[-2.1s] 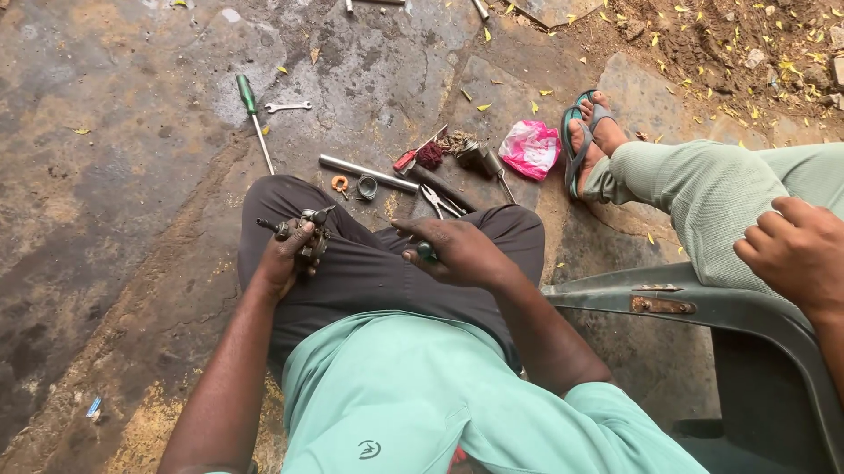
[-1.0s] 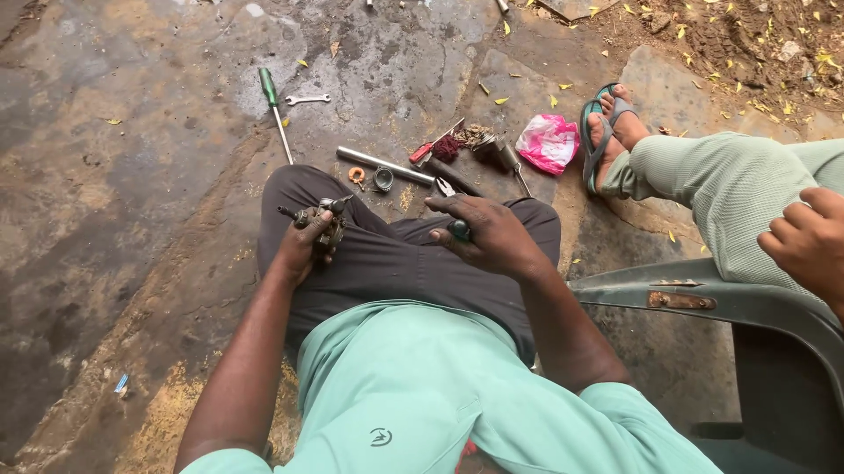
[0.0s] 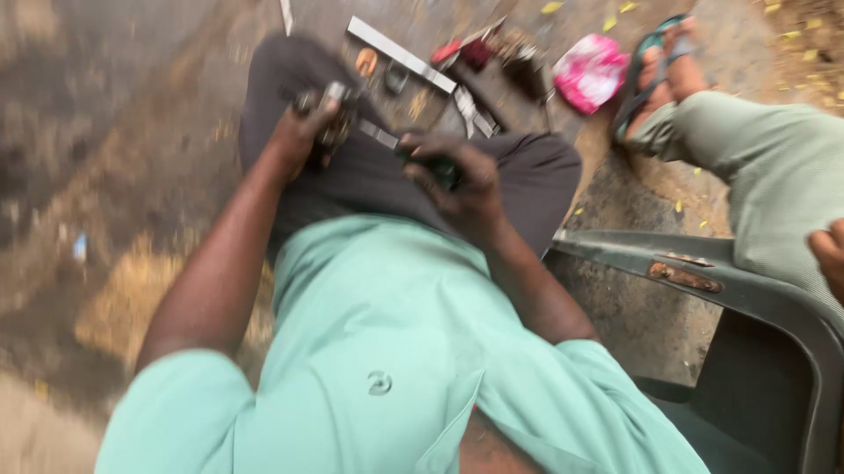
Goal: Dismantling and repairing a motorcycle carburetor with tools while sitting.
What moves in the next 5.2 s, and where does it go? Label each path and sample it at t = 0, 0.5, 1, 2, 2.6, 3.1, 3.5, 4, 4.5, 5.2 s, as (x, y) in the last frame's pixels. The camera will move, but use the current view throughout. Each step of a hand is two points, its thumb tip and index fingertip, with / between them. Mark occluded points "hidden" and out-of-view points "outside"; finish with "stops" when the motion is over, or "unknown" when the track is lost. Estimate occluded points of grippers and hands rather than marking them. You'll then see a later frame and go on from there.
metal carburetor body: (330, 116) (340, 128) (340, 136) (328, 119) (334, 126) (330, 124) (336, 129) (333, 125) (337, 129) (344, 130)
short dark green screwdriver: (419, 155) (394, 154) (398, 152) (397, 144) (403, 152) (401, 153) (409, 155) (406, 157) (409, 161) (410, 178)
left hand: (334, 104)/(336, 113) (346, 107)/(348, 119) (350, 118)/(346, 135) (345, 119)/(336, 120) (353, 128)/(343, 131) (352, 125)/(340, 127) (356, 135)/(342, 132) (354, 131)/(340, 132) (358, 137)/(341, 133) (365, 144)/(342, 132)
right hand: (407, 173)/(415, 154) (395, 166)/(408, 158) (403, 161)/(418, 152) (394, 155)/(412, 138) (405, 160)/(427, 146) (411, 164)/(429, 151) (415, 160)/(434, 152) (417, 167)/(434, 154) (420, 166)/(438, 163) (409, 180)/(410, 184)

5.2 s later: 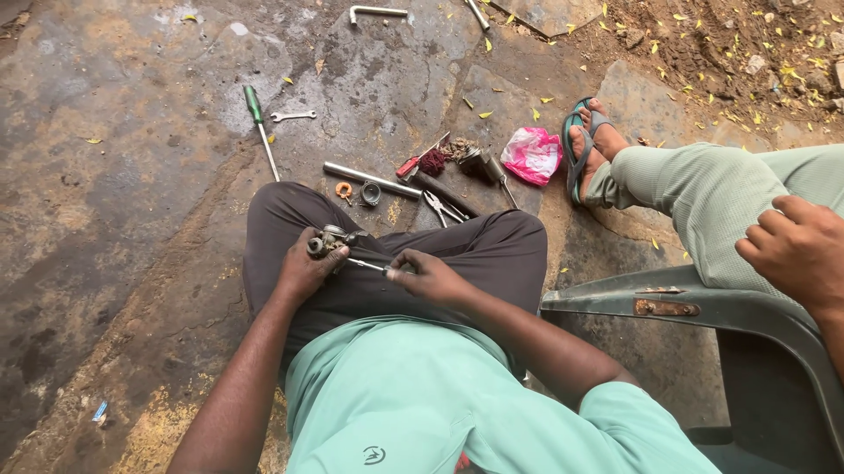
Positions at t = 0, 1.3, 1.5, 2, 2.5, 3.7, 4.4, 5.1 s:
metal carburetor body: (328, 242) (335, 243) (336, 242) (339, 240) (336, 240) (303, 237) (344, 223) (364, 250)
short dark green screwdriver: (392, 270) (388, 274) (391, 272) (388, 264) (385, 267) (400, 247) (385, 237) (388, 225)
left hand: (348, 250)/(328, 244) (353, 254)/(330, 243) (353, 252)/(330, 243) (353, 252)/(331, 243) (350, 249)/(330, 240) (301, 225)/(306, 220) (337, 232)/(335, 202) (358, 249)/(366, 236)
right hand: (391, 272)/(394, 275) (385, 272)/(390, 274) (385, 273)/(392, 273) (384, 273)/(385, 264) (384, 272)/(386, 266) (404, 260)/(393, 238) (371, 253)/(376, 228) (377, 233)/(373, 222)

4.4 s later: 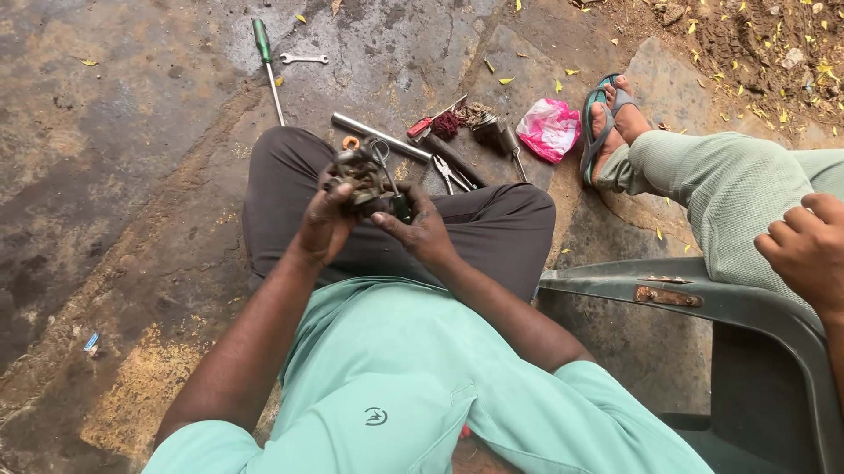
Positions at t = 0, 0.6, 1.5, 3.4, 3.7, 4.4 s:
metal carburetor body: (356, 180) (374, 211) hidden hidden hidden (288, 173)
short dark green screwdriver: (397, 200) (400, 188) (365, 211) (366, 209) (368, 207) (351, 192)
left hand: (349, 188)/(348, 158) (369, 209)/(377, 196) unknown
right hand: (380, 215)/(388, 190) (389, 195)/(386, 182) (361, 216)/(357, 205) (367, 207)/(362, 207) (362, 209)/(364, 194) (350, 209)/(362, 196)

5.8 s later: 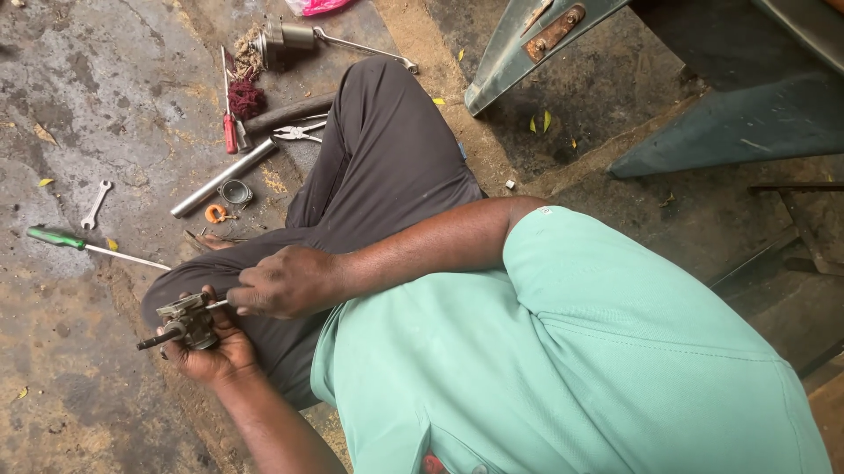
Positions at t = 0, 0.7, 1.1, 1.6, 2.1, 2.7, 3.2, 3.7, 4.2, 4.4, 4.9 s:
metal carburetor body: (190, 323) (188, 322) (185, 324) (186, 320) (187, 320) (186, 321) (196, 314) (220, 318) (179, 311) (158, 306) (22, 399)
short dark green screwdriver: (233, 302) (220, 303) (229, 299) (226, 297) (224, 300) (226, 294) (225, 303) (237, 300) (221, 309) (208, 296) (318, 147)
left hand: (162, 330)/(176, 299) (160, 329)/(173, 301) (156, 330)/(169, 302) (157, 329)/(168, 305) (157, 328)/(165, 302) (156, 326)/(168, 301) (171, 330)/(177, 309) (184, 323)/(198, 308) (150, 322)/(163, 305) (129, 322)/(142, 301) outside
right hand: (251, 316)/(240, 298) (248, 308)/(203, 288) (242, 319)/(202, 275) (242, 302)/(201, 282) (246, 305)/(205, 282) (247, 308)/(210, 272) (256, 302)/(216, 284) (253, 294)/(219, 287) (238, 310)/(217, 300) (234, 300)/(212, 284) (315, 177)/(316, 171)

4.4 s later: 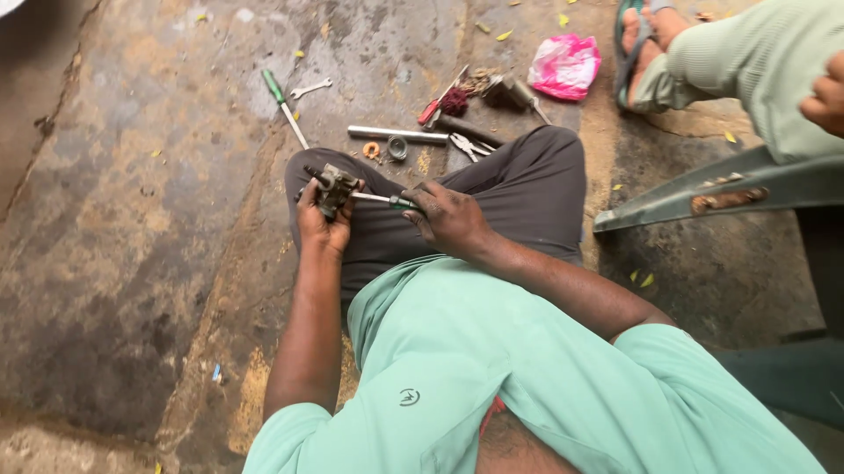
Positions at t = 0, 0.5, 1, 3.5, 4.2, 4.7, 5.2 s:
metal carburetor body: (334, 188) (260, 165) (212, 155) hidden outside outside (495, 21)
short dark green screwdriver: (398, 203) (553, 175) (661, 187) hidden hidden hidden (538, 87)
thick flat-blade screwdriver: hidden hidden hidden hidden hidden (486, 11) (515, 29)
left hand: (313, 182)/(329, 178) (228, 155)/(245, 138) (200, 135)/(225, 134) unknown
right hand: (407, 219)/(408, 199) (538, 189)/(536, 188) (642, 188)/(636, 187) outside outside (698, 83)/(687, 79) (518, 26)/(517, 13)

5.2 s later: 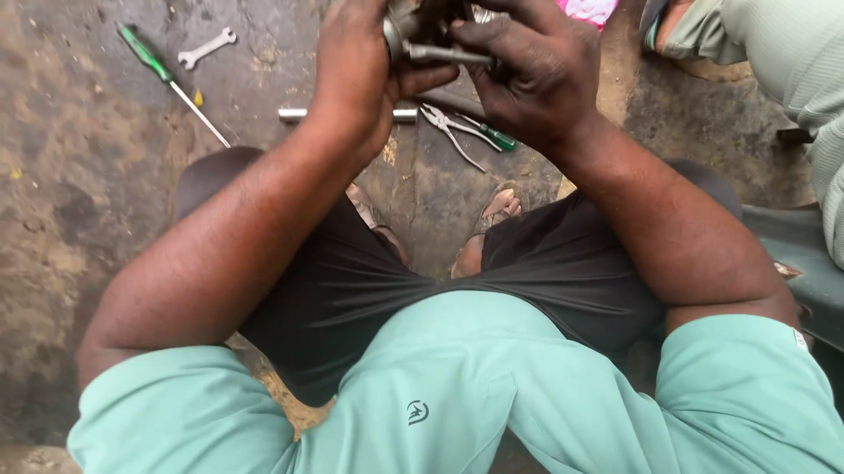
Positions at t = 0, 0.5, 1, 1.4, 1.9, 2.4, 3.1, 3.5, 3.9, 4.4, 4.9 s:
metal carburetor body: (419, 26) (418, 30) (432, 10) (426, 12) outside (425, 16) (421, 18) (423, 20) (415, 21) (433, 25) outside
thick flat-blade screwdriver: (455, 55) (471, 55) (450, 64) (435, 58) (440, 40) (450, 34) (479, 25) (445, 99) (439, 94) (449, 78) (518, 81)
right hand: (462, 41)/(455, 30) (458, 44)/(461, 31) (458, 40)/(448, 24) (442, 53)/(459, 19) (452, 46)/(458, 15) (452, 50)/(458, 27) (461, 38)/(470, 31) (473, 52)/(471, 38) (453, 66)/(461, 48) (453, 72)/(478, 48) outside

